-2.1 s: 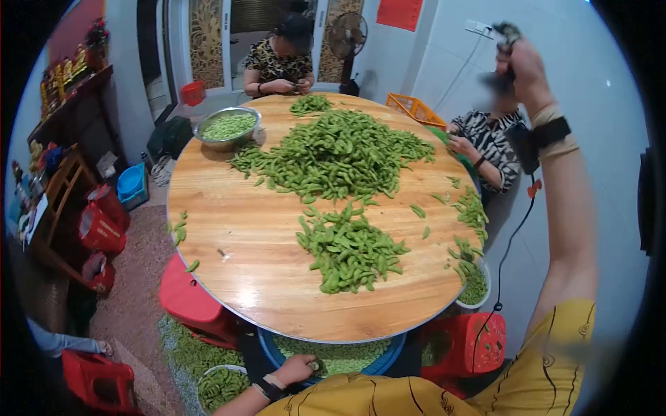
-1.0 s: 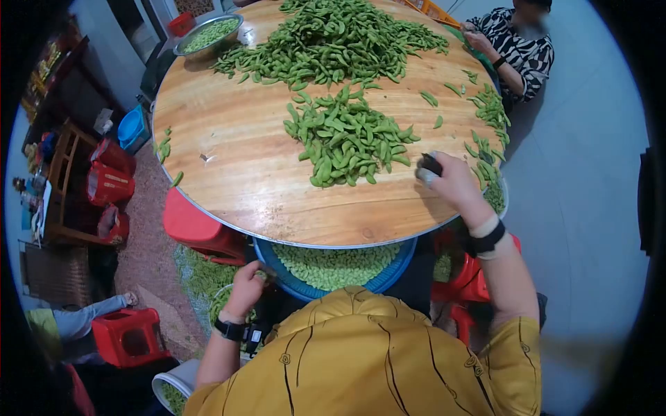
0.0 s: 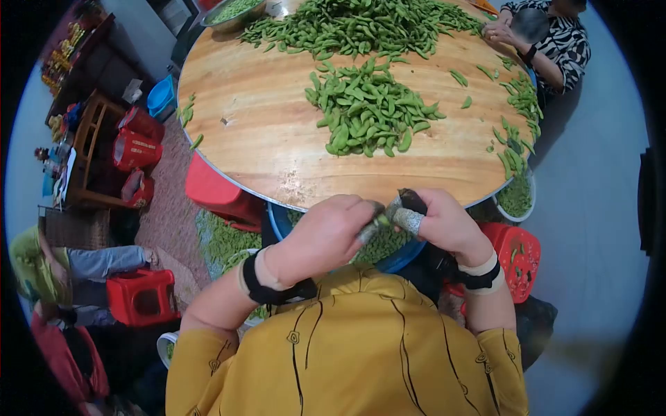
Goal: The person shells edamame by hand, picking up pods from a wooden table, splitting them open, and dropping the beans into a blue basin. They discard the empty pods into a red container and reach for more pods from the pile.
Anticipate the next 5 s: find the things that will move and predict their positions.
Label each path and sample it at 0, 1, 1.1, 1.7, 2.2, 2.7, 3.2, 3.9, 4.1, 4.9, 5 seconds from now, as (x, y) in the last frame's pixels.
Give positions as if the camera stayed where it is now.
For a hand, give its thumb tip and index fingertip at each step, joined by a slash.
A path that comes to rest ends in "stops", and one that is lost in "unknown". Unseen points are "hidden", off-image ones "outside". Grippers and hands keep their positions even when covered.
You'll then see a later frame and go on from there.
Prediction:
small black-handled knife: (410, 201) (417, 205) (419, 203) (412, 210) (393, 213) (389, 222) (413, 223) (475, 259) (439, 240) (390, 228) (393, 224)
green edamame pod: (383, 219) (406, 193) (401, 189) (401, 202) (387, 204) (379, 215) (365, 198) (386, 217) (392, 235) (361, 225) (362, 226)
left hand: (362, 227)/(374, 206) (386, 210)/(391, 208) (383, 209)/(388, 208) (382, 213)/(387, 219) (369, 220)/(372, 209) (367, 225)/(372, 233) (358, 208)/(372, 215) (378, 227)/(386, 233) (383, 245)/(386, 249) (348, 235)/(355, 238) (348, 235)/(353, 237)
right hand: (397, 213)/(393, 210) (417, 219)/(404, 190) (420, 219)/(408, 186) (414, 216)/(395, 194) (400, 232)/(382, 199) (391, 238)/(374, 211) (413, 235)/(408, 207) (467, 265)/(474, 262) (426, 249)/(428, 234) (378, 239)/(372, 220) (380, 239)/(375, 220)

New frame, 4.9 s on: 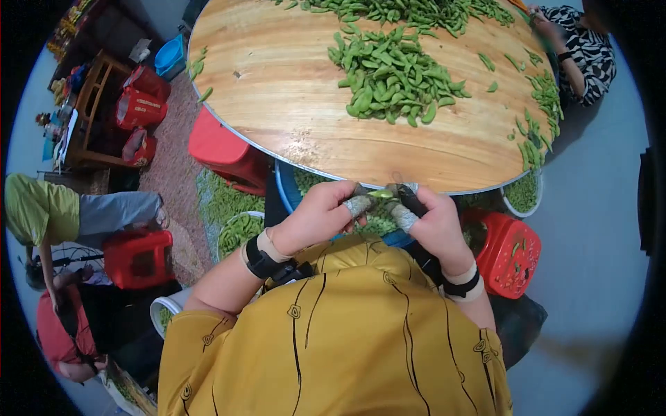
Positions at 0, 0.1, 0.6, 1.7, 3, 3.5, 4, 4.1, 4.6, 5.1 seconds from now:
small black-handled knife: (410, 201) (413, 197) (408, 196) (404, 188) (433, 133) (415, 184) (413, 184) (415, 185) (408, 182) (403, 190)
green edamame pod: (381, 193) (382, 195) (376, 179) (392, 180) hidden hidden hidden hidden hidden hidden
green edamame pod: (429, 113) (429, 113) (429, 113) (429, 113) (422, 134) (398, 174) (398, 178) (400, 182) (396, 175) (385, 186)
left hand: (364, 203)/(371, 207) (364, 203)/(368, 206) (373, 192)/(383, 182) (377, 185)/(380, 187) (350, 207)/(355, 186) (380, 184)/(388, 183) (380, 187)/(389, 176) (381, 192)/(388, 183) (371, 189)/(380, 178) (376, 189)/(382, 196)
right hand: (396, 211)/(392, 190) (398, 211)/(394, 190) (386, 203)/(392, 189) (401, 201)/(387, 177) (424, 140)/(433, 135) (414, 191)/(404, 172) (413, 194)/(400, 171) (414, 196)/(399, 174) (405, 196)/(393, 169) (402, 197)/(394, 177)

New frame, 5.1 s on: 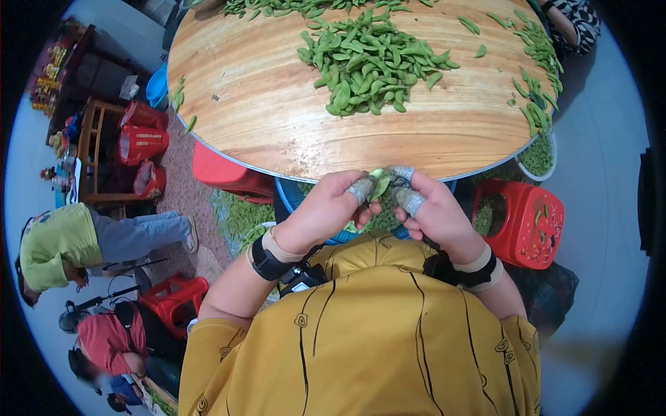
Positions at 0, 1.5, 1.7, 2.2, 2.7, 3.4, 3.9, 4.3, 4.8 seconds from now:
small black-handled knife: (399, 185) (384, 90) (381, 82) (399, 167) (398, 169) (396, 176) (393, 177) (395, 177) (405, 177)
green edamame pod: hidden hidden (374, 102) (372, 148) (376, 160) (376, 169) (377, 177) (379, 172) (380, 180)
left hand: (369, 190)/(377, 196) (298, 238)/(301, 221) (326, 223)/(324, 209) (372, 165)/(385, 162) (367, 177)/(380, 175) (371, 185)/(379, 186) (365, 192)/(364, 184) (370, 184)/(373, 186) (363, 194)/(373, 197)
right hand: (399, 193)/(386, 173) (373, 107)/(386, 99) (374, 96)/(391, 90) (383, 173)/(384, 161) (401, 188)/(381, 155) (399, 191)/(376, 164) (395, 191)/(374, 173) (396, 187)/(378, 173) (395, 191)/(396, 172)

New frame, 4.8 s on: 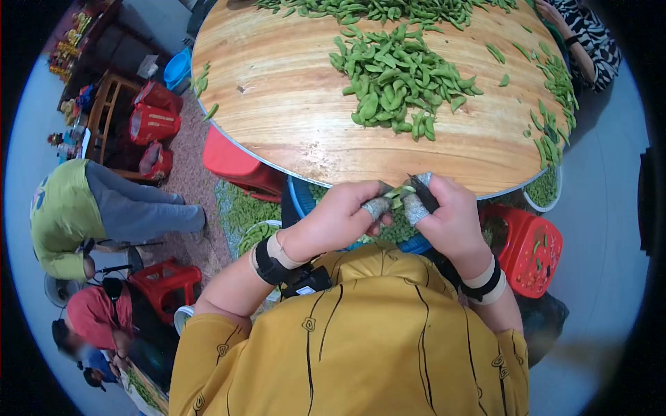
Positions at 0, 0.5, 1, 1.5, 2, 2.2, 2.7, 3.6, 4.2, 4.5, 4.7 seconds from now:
small black-handled knife: (423, 193) (417, 204) (409, 224) (435, 111) (412, 198) (425, 177) (419, 184) (428, 187) (413, 205) (414, 216) (411, 217)
green edamame pod: (399, 193) (390, 204) (326, 231) hidden hidden hidden hidden hidden hidden hidden hidden
green edamame pod: hidden hidden hidden (414, 117) (380, 150) (380, 151) (401, 179) (393, 185) (389, 202) (396, 232) (361, 236)
left hand: (381, 205)/(390, 210) (378, 212)/(376, 208) (320, 236)/(308, 228) (349, 222)/(348, 208) (375, 158)/(404, 164) (377, 171)/(391, 167) (386, 187)/(388, 179) (385, 195)/(396, 196) (371, 210)/(368, 205) (387, 247)/(382, 236) (381, 259)/(382, 252)
right hand: (412, 207)/(415, 188) (408, 214)/(407, 203) (399, 229)/(400, 217) (413, 114)/(425, 124) (402, 197)/(401, 176) (413, 194)/(409, 160) (419, 198)/(403, 166) (411, 196)/(405, 173) (408, 212)/(411, 193) (394, 227)/(400, 225) (392, 235)/(397, 231)

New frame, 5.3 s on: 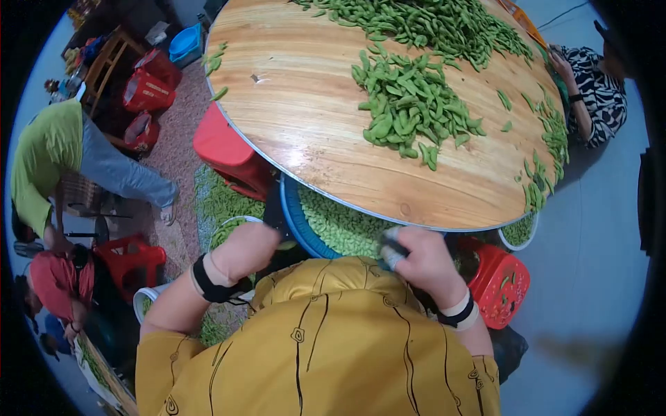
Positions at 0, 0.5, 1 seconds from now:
small black-handled knife: (395, 248) (433, 158) (453, 180)
left hand: (266, 252)/(270, 248) (284, 160)/(282, 125) (205, 68)/(157, 1)
right hand: (391, 247)/(392, 236) (428, 164)/(436, 156) (440, 169)/(436, 166)

